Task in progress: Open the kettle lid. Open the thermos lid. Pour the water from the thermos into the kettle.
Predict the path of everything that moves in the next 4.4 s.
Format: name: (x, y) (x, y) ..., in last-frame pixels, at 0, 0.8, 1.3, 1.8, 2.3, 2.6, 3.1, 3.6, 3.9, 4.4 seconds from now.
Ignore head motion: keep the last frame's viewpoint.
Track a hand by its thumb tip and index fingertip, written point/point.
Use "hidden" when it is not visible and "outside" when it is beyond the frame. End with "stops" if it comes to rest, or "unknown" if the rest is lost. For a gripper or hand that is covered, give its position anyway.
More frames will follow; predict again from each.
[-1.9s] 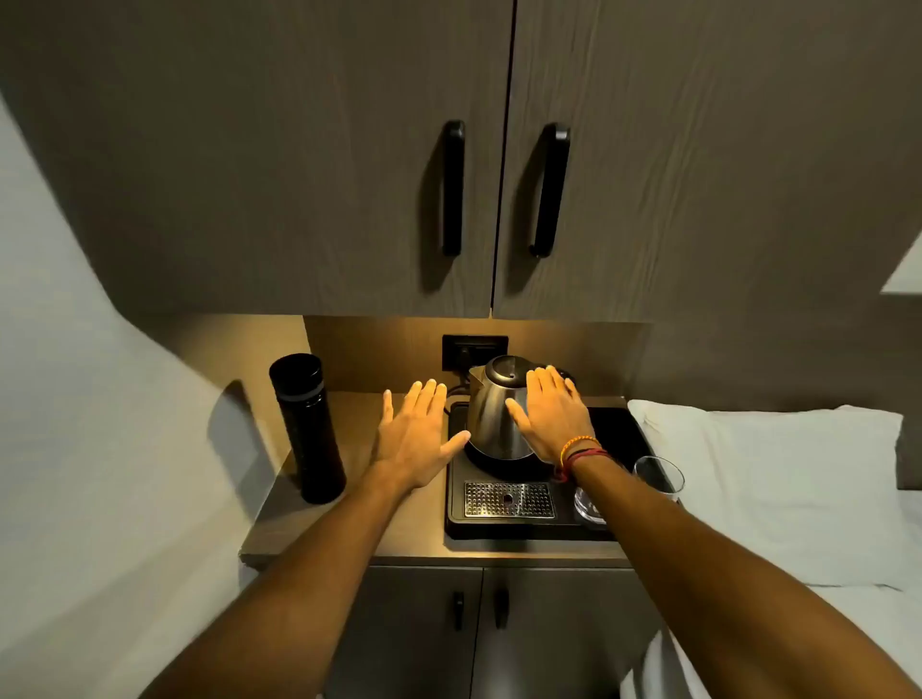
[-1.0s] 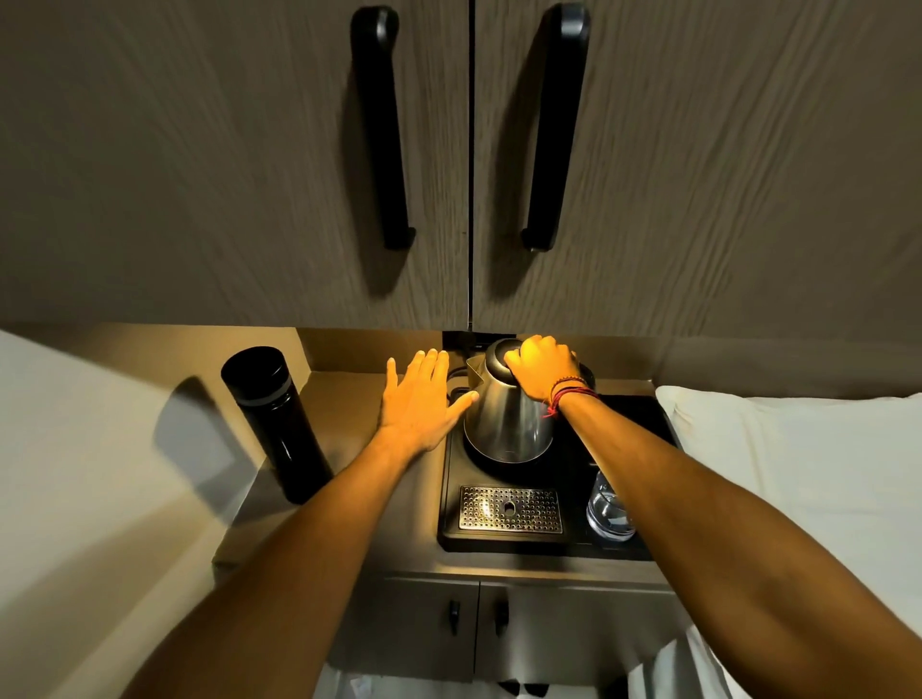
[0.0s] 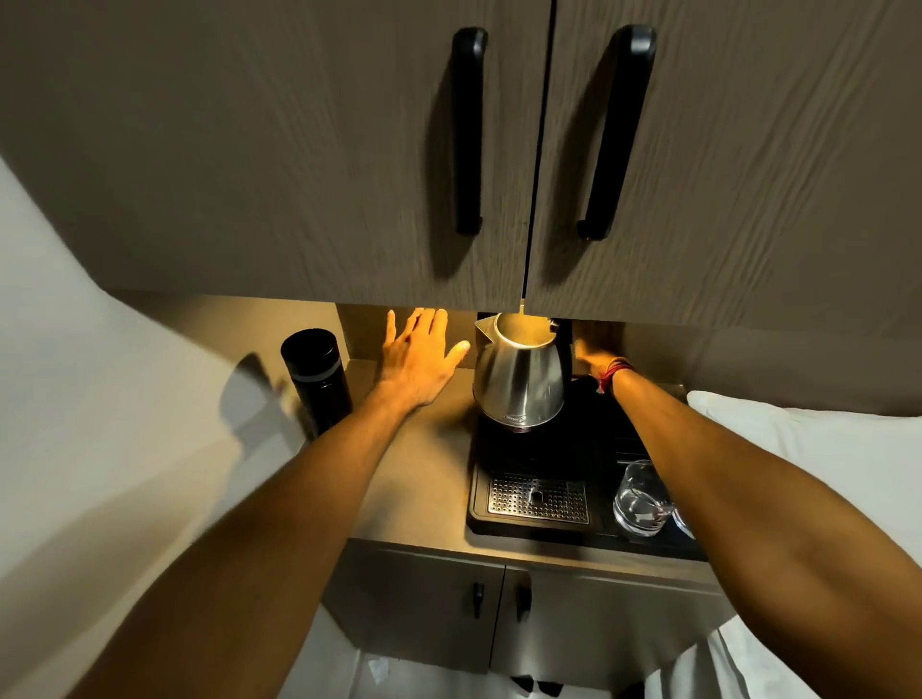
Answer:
stainless steel electric kettle: (519, 373) (409, 413) stops
round black thermos lid: (311, 353) (311, 353) (318, 350) (316, 348) (316, 323) (376, 469) (374, 493) stops
left hand: (459, 340)/(437, 310) (347, 357)/(317, 322) (321, 371)/(321, 323) (336, 365)/(323, 318) (346, 330)/(313, 293) (390, 487)/(379, 447) (351, 443)/(299, 441) (354, 402)/(317, 382) (360, 405)/(326, 386) (366, 412)/(330, 384)
right hand: (566, 344)/(569, 358) (444, 343)/(447, 386) (435, 347)/(438, 321) (435, 346)/(447, 314) (436, 347)/(452, 319) (438, 350)/(453, 325) (441, 355)/(451, 326) (439, 357)/(448, 326) (439, 362)/(448, 330) (441, 373)/(443, 340)

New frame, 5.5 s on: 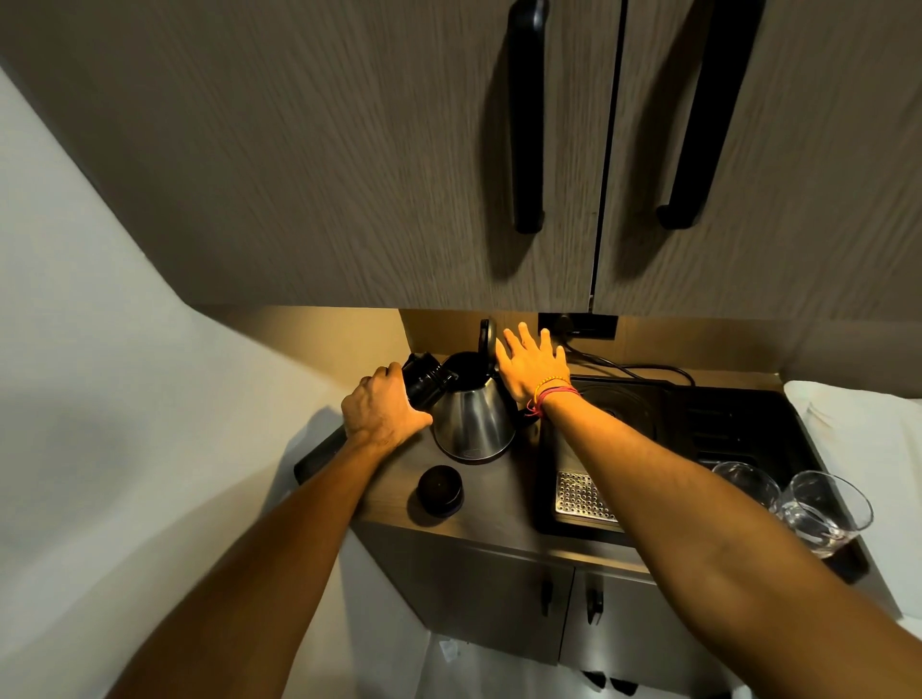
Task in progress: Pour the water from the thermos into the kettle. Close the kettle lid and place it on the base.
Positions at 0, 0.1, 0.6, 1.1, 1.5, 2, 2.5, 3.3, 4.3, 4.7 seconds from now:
black thermos bottle: (372, 417) (371, 417) (373, 413) (396, 404) (383, 417) stops
round black thermos lid: (439, 490) (439, 490) (439, 490) (439, 490) (439, 490) (439, 490) (439, 490) (452, 490) (367, 351) (373, 365)
left hand: (429, 416)/(394, 376) (430, 414)/(394, 374) (431, 409)/(397, 369) (429, 386)/(397, 371) (409, 403)/(370, 383) (400, 435)/(369, 462) (468, 394)/(449, 349) (458, 507)/(447, 462) (394, 369)/(365, 335) (368, 404)/(389, 351)
right hand: (501, 357)/(509, 331) (501, 359)/(508, 332) (504, 366)/(507, 335) (493, 368)/(494, 339) (459, 363)/(479, 365) (455, 361)/(481, 349) (468, 371)/(478, 344) (464, 508)/(450, 458) (449, 401)/(453, 358) (464, 411)/(461, 356)

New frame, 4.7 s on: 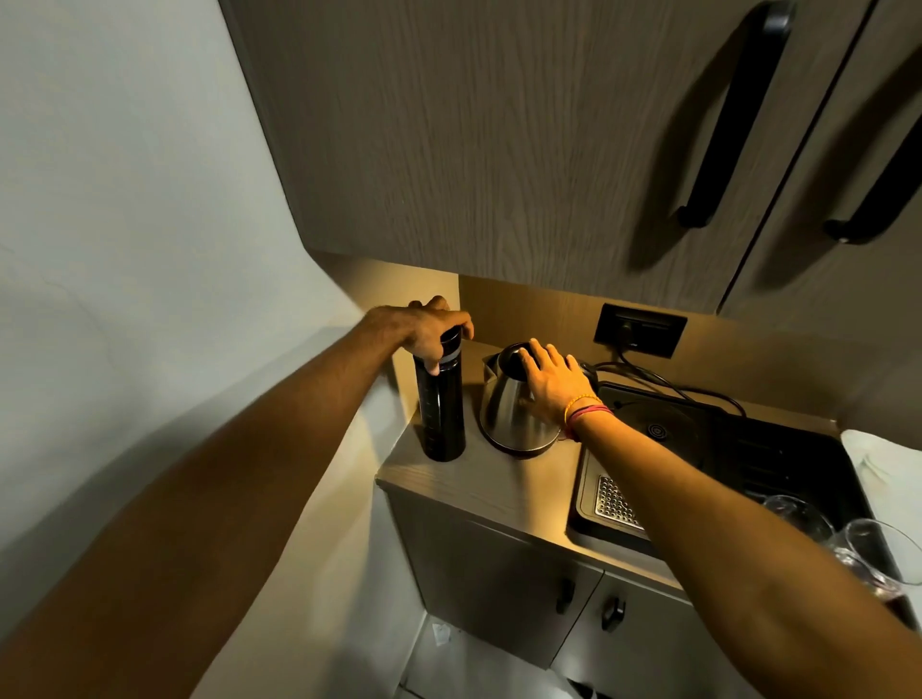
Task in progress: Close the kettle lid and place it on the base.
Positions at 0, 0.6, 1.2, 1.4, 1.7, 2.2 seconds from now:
stainless steel electric kettle: (519, 404) (536, 398) (649, 400) (671, 404) (675, 410) (682, 411)
left hand: (440, 375)/(463, 330) (539, 414)/(525, 336) (673, 414)/(649, 331) (693, 422)/(672, 337) (698, 429)/(678, 343) (706, 422)/(674, 335)
right hand: (522, 400)/(526, 347) (584, 371)/(581, 358) (714, 378)/(713, 364) (735, 388)/(736, 372) (739, 397)/(743, 377) (754, 405)/(773, 388)

